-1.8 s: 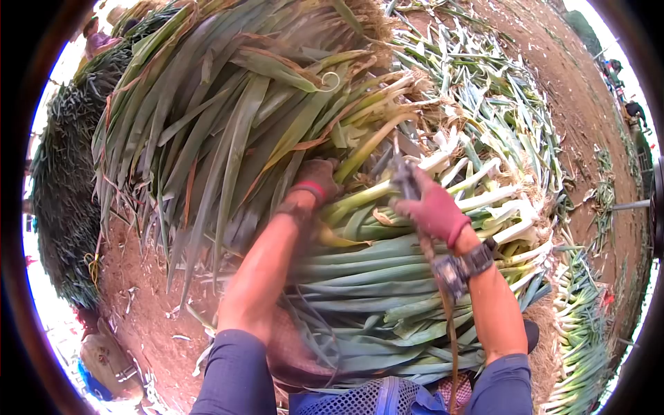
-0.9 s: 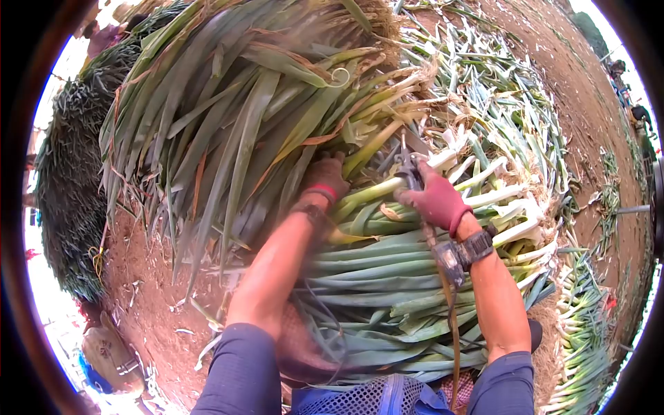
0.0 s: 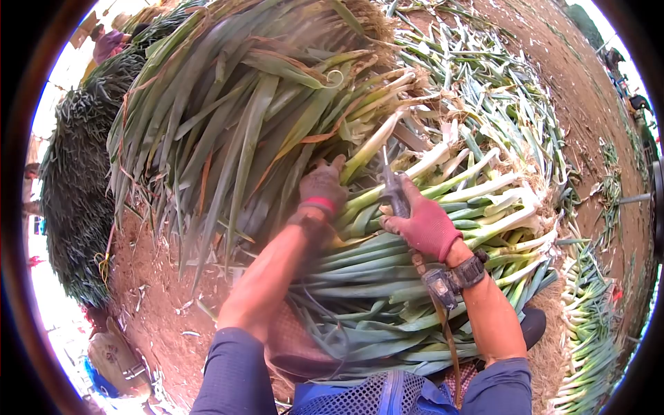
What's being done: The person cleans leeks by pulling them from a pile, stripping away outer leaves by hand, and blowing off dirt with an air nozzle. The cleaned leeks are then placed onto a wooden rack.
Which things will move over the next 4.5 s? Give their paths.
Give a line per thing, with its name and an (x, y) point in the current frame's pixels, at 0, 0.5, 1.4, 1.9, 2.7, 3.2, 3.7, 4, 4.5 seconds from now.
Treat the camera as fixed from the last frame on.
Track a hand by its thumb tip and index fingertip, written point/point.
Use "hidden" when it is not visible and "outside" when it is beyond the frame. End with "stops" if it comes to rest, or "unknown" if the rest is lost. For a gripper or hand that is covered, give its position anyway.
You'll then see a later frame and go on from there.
air blow gun with hose: (394, 192) (384, 208) (398, 206) (400, 203) (389, 188) (390, 189) (369, 193) (386, 158) (397, 125)
leek: (363, 156) (353, 159) (377, 208) (367, 184) (367, 184) (367, 184) hidden hidden hidden
leek: hidden hidden hidden hidden (333, 94) (346, 104) (346, 130) stops
left hand: (341, 186)/(340, 155) (341, 182)/(329, 147) (360, 226)/(371, 209) (314, 127)/(303, 107) (330, 125)/(320, 122) (342, 120)/(328, 108) (345, 153)/(326, 128) stops
right hand: (384, 219)/(405, 176) (380, 241)/(393, 189) (390, 241)/(408, 189) (393, 241)/(412, 184) (377, 230)/(399, 171) (383, 224)/(403, 168) (363, 225)/(385, 172) (376, 179)/(398, 146) (386, 136)/(401, 110)

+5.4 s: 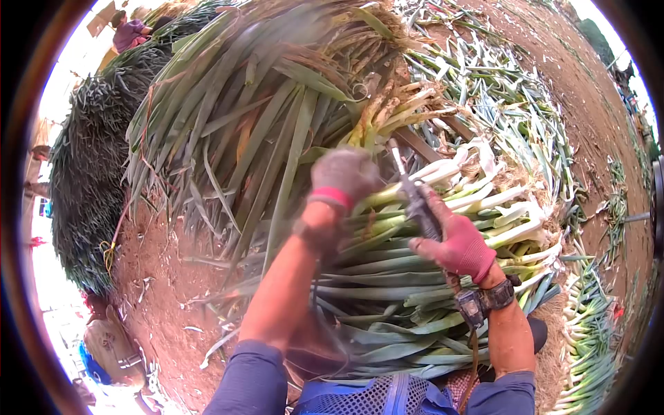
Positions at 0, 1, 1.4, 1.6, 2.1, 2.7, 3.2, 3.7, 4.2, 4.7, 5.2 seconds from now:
air blow gun with hose: (417, 205) (387, 133) (387, 183) (388, 152) (395, 163) (418, 196) (378, 196) (393, 149) (400, 188) (425, 222) (420, 171)
leek: hidden (357, 138) (360, 146) (361, 144) (369, 152) (412, 212) hidden hidden hidden hidden hidden
leek: hidden hidden hidden hidden hidden (357, 139) (350, 146) (351, 145) (364, 154) (407, 227) hidden
left hand: (377, 168)/(369, 162) (358, 155)/(337, 144) (363, 162)/(344, 153) (363, 163)/(345, 154) (369, 167)/(357, 159) (411, 239)/(406, 225) (346, 162)/(343, 162) (351, 169)/(335, 151) (355, 181)/(348, 159) (396, 249)/(402, 224) (380, 164)/(379, 155)
right hand: (415, 240)/(430, 184) (382, 149)/(396, 116) (385, 212)/(398, 165) (387, 171)/(400, 132) (394, 186)/(407, 146) (412, 228)/(431, 176) (372, 227)/(392, 182) (386, 164)/(404, 129) (395, 212)/(413, 167) (422, 256)/(437, 199) (410, 194)/(430, 150)

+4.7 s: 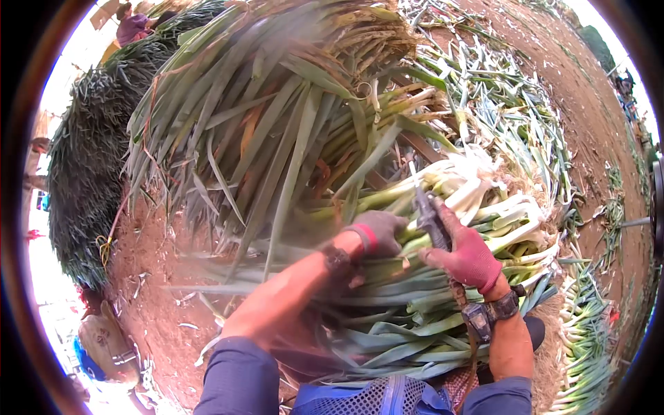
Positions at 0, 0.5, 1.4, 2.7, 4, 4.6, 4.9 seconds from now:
air blow gun with hose: (428, 218) (423, 169) (407, 163) (438, 168) (394, 142) (400, 140) (408, 120)
leek: hidden hidden (384, 111) (408, 179) hidden hidden hidden
left hand: (398, 245)/(403, 221) (384, 161)/(383, 153) (379, 129)/(372, 117) (398, 208)/(398, 193) (359, 104)/(353, 107) (364, 121)/(363, 116) (364, 116)/(356, 109)
right hand: (425, 251)/(440, 196) (414, 191)/(433, 149) (403, 190)/(416, 145) (426, 194)/(446, 151) (385, 157)/(405, 127) (394, 154)/(411, 123) (400, 130)/(416, 108)

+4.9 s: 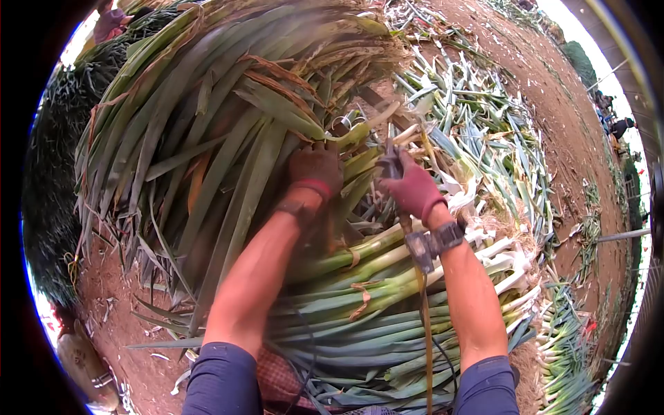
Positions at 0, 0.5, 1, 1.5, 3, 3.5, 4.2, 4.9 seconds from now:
air blow gun with hose: (392, 166) (395, 201) (403, 247) (392, 207) (385, 212) (409, 169) (409, 177) (385, 215)
leek: (351, 136) (333, 147) (369, 247) hidden hidden hidden hidden hidden
small bunch of leeks: hidden (366, 162) (366, 162) (364, 166) (369, 159) (365, 159) (369, 151) (360, 147)
left hand: (338, 158)/(330, 147) (337, 171)/(334, 159) (348, 250)/(348, 235) (343, 191)/(341, 181) (347, 141)/(331, 148) (354, 152)/(335, 155) (341, 176)/(341, 160) (342, 167)/(337, 152)
right hand: (382, 180)/(402, 148) (385, 230)/(404, 181) (393, 283)/(417, 223) (379, 235)/(405, 196) (376, 239)/(398, 193) (399, 187)/(419, 156) (399, 190)/(422, 160) (369, 238)/(397, 201)

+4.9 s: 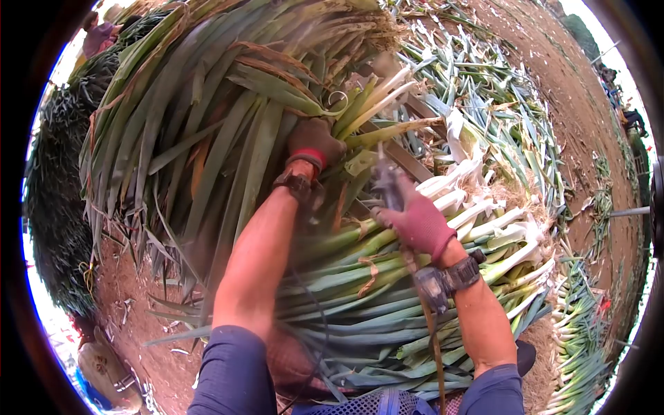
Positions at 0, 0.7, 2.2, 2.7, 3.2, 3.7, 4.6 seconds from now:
air blow gun with hose: (389, 187) (431, 160) (484, 294) (516, 346) (523, 338) outside (379, 282)
small bunch of leeks: (358, 119) (365, 119) (403, 167) (420, 242) (420, 247) outside hidden
left hand: (342, 141)/(337, 127) (340, 143)/(335, 125) (390, 195)/(375, 165) (405, 261)/(386, 248) (400, 255)/(386, 235) outside (380, 267)/(387, 270)
right hand: (374, 210)/(402, 172) (415, 167)/(433, 152) (476, 332)/(494, 270) (515, 385)/(512, 321) (507, 361)/(526, 317) outside/(472, 403) (471, 314)/(494, 276)

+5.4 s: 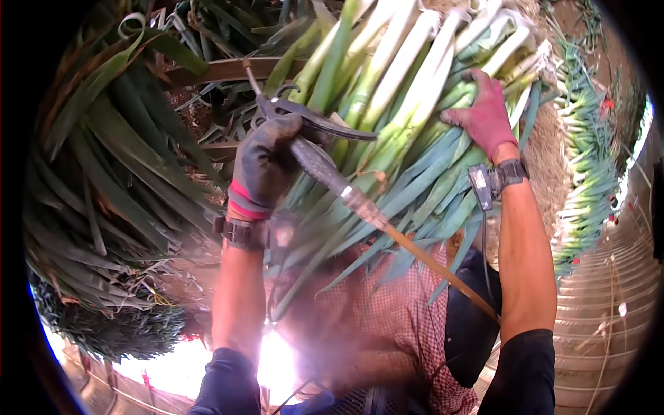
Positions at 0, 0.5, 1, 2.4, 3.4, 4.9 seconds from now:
air blow gun with hose: (298, 140) (305, 132) (268, 140) (301, 212) (467, 134) (416, 211)
left hand: (287, 117)/(312, 111) (303, 108)/(315, 112) (272, 126)/(282, 125) (302, 235)/(305, 197) (474, 129)/(465, 130) (430, 209)/(419, 190)
right hand: (447, 111)/(467, 72) (449, 100)/(473, 72) (479, 210)/(499, 202) (342, 284)/(345, 285) (503, 180)/(503, 177) (495, 226)/(501, 226)

